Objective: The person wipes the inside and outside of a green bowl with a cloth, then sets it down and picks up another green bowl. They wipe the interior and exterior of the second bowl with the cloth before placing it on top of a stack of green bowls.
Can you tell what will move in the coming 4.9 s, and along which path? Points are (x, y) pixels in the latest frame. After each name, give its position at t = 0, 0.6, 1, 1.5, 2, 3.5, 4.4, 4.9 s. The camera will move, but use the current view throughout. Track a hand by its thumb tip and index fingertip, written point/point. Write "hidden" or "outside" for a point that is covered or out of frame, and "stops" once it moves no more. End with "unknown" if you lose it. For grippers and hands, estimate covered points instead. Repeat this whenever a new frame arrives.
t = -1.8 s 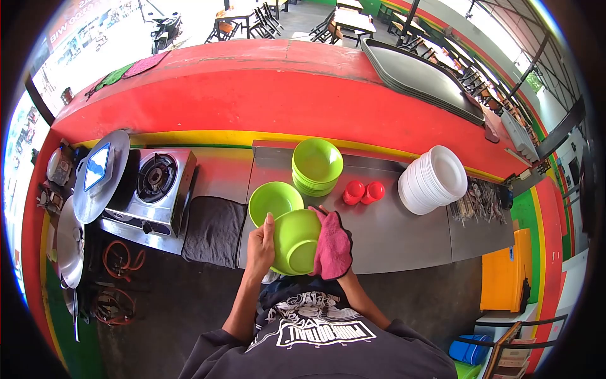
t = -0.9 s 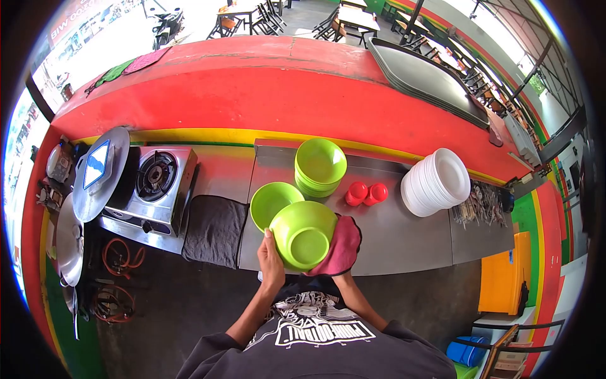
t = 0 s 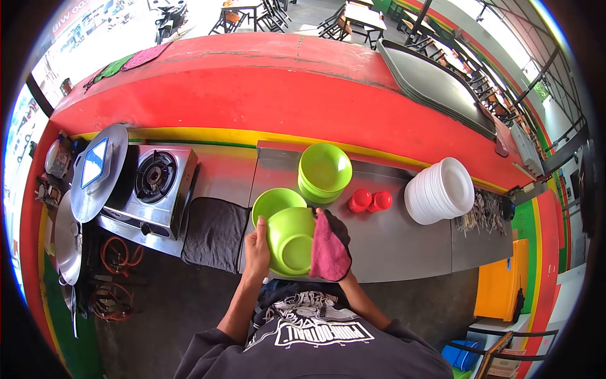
green bowl: (292, 242) (290, 256) (300, 231) (307, 223) (300, 256) (288, 228) (280, 217) (277, 214)
pink and black cloth: (329, 246) (313, 239) (339, 233) (343, 238) (320, 236) (325, 241) (319, 238) (352, 222)
left hand: (260, 220)/(278, 230) (285, 215)/(289, 234) (270, 201)/(285, 218) (271, 214)/(289, 219) (298, 217)/(297, 232) (263, 227)/(260, 214) (264, 222)/(250, 213) (292, 193)/(287, 182)
right hand: (316, 231)/(320, 210) (303, 244)/(300, 225) (302, 261)/(316, 210) (314, 229)/(333, 215) (308, 246)/(308, 226) (317, 223)/(316, 213) (309, 227)/(310, 211) (366, 203)/(356, 199)

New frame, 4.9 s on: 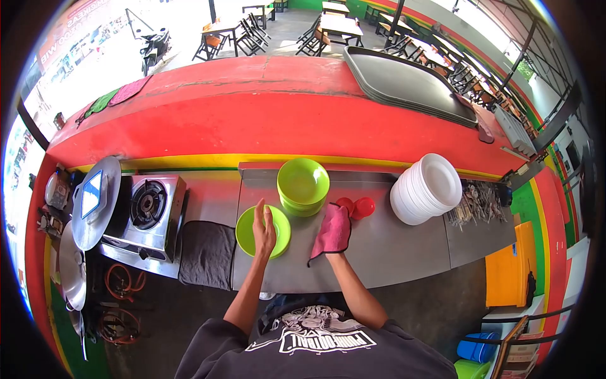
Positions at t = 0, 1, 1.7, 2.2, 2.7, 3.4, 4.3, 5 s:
green bowl: (303, 182) (305, 181) (302, 225) (299, 242) (297, 252) (297, 252) (285, 247) (283, 240)
pink and black cloth: (331, 231) (343, 203) (366, 243) (300, 267) (302, 270) (299, 278) (301, 258) (284, 261)
left hand: (268, 209)/(263, 200) (290, 186)/(277, 178) (270, 222)/(274, 214) (266, 247)/(273, 237) (262, 260)/(273, 249) (263, 258)/(269, 245) (256, 251)/(262, 237) (244, 242)/(254, 232)
right hand: (343, 211)/(334, 209) (346, 183)/(330, 180) (359, 230)/(369, 218) (287, 285)/(278, 263) (291, 296)/(281, 277) (293, 300)/(284, 285) (295, 286)/(301, 281) (276, 291)/(281, 288)

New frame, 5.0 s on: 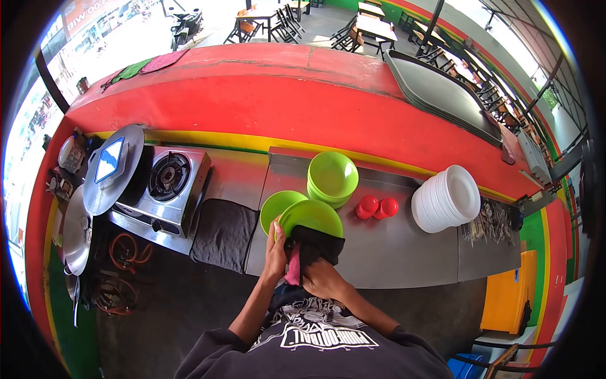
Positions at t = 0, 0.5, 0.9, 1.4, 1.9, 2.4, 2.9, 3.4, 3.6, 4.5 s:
green bowl: (312, 227) (308, 226) (319, 225) (310, 231) (315, 231) (298, 232) (315, 229) (301, 235) (309, 232) (310, 229)
pink and black cloth: (311, 248) (316, 244) (318, 246) (323, 243) (315, 253) (315, 245) (318, 248) (316, 248) (311, 252) (319, 255)
left hand: (276, 224)/(285, 215) (275, 221)/(282, 210) (281, 230)/(290, 223) (277, 228)/(284, 217) (276, 230)/(285, 223) (265, 219)/(281, 215) (293, 232)/(297, 224) (278, 229)/(290, 226) (285, 231)/(293, 225) (289, 235)/(295, 229)
right hand: (298, 278)/(304, 275) (306, 273)/(309, 266) (294, 265)/(295, 265) (311, 266)/(319, 264) (291, 280)/(301, 279) (311, 276)/(316, 264) (308, 275)/(309, 271) (317, 276)/(315, 267) (294, 285)/(295, 273) (303, 276)/(303, 271)

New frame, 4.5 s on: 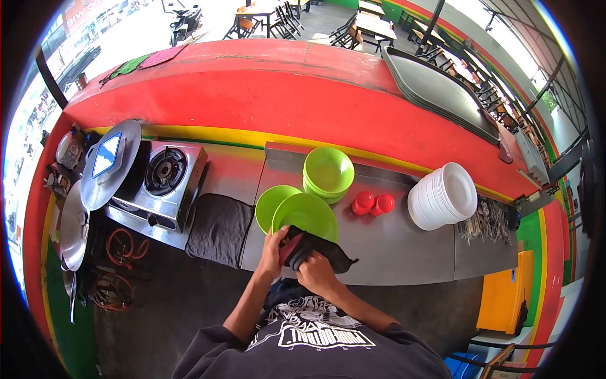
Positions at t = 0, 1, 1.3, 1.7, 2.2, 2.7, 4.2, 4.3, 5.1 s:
green bowl: (305, 224) (291, 231) (288, 227) (299, 224) (300, 215) (287, 237) (294, 229) (293, 231) (303, 223)
pink and black cloth: (313, 249) (307, 245) (306, 234) (306, 242) (308, 238) (308, 247) (309, 248) (310, 243) (304, 242)
left hand: (283, 229)/(290, 223) (272, 221)/(283, 219) (268, 220)/(277, 216) (276, 229)/(282, 225) (290, 229)/(287, 214) (266, 227)/(280, 227) (272, 224)/(281, 217) (274, 225)/(282, 218) (277, 222)/(286, 214)
right hand: (298, 271)/(297, 266) (303, 274)/(295, 249) (312, 259)/(299, 235) (293, 270)/(284, 248) (307, 262)/(297, 242) (316, 263)/(300, 245) (311, 265)/(296, 240) (315, 260)/(301, 233) (289, 265)/(285, 222)

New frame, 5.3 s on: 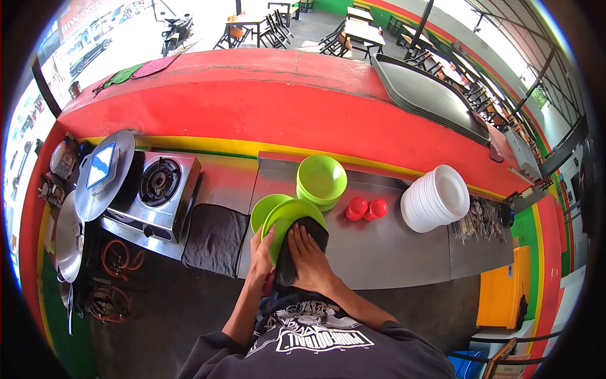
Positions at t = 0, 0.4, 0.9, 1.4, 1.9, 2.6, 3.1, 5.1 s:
green bowl: (294, 230) (302, 231) (293, 238) (300, 239) (290, 240) (287, 238) (309, 251) (309, 255)
pink and black cloth: (299, 248) (301, 256) (301, 262) (310, 254) (300, 266) (358, 254) (369, 264) (352, 261)
left hand: (271, 229)/(278, 223) (276, 231)/(283, 225) (270, 235)/(277, 228) (276, 236)/(286, 231) (258, 232)/(274, 228) (255, 234)/(269, 227) (289, 248)/(290, 231) (266, 231)/(287, 243)
right hand: (287, 272)/(293, 231) (283, 283)/(279, 241) (296, 291)/(289, 253) (296, 273)/(292, 235) (300, 290)/(286, 264) (338, 254)/(342, 242) (344, 257)/(352, 240) (324, 256)/(338, 244)

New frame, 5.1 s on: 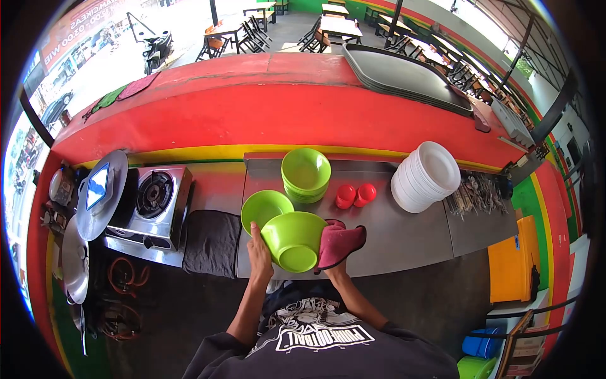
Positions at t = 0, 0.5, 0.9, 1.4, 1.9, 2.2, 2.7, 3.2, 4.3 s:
green bowl: (294, 242) (294, 256) (296, 243) (299, 261) (298, 248) (299, 243) (298, 264) (295, 246) (295, 263)
pink and black cloth: (338, 244) (329, 246) (341, 246) (337, 244) (337, 239) (342, 242) (328, 242) (336, 241) (317, 245)
left hand: (250, 222)/(273, 233) (271, 221)/(278, 245) (252, 231)/(272, 238) (289, 235)/(287, 249) (265, 228)/(276, 251) (258, 235)/(278, 244) (290, 234)/(283, 252) (255, 228)/(272, 243) (283, 237)/(282, 254)
right hand: (310, 241)/(322, 228) (316, 245)/(313, 241) (319, 241)/(329, 239) (318, 245)/(322, 243) (315, 234)/(320, 218) (324, 236)/(329, 233) (310, 242)/(314, 242) (315, 238)/(319, 227) (299, 245)/(297, 242)

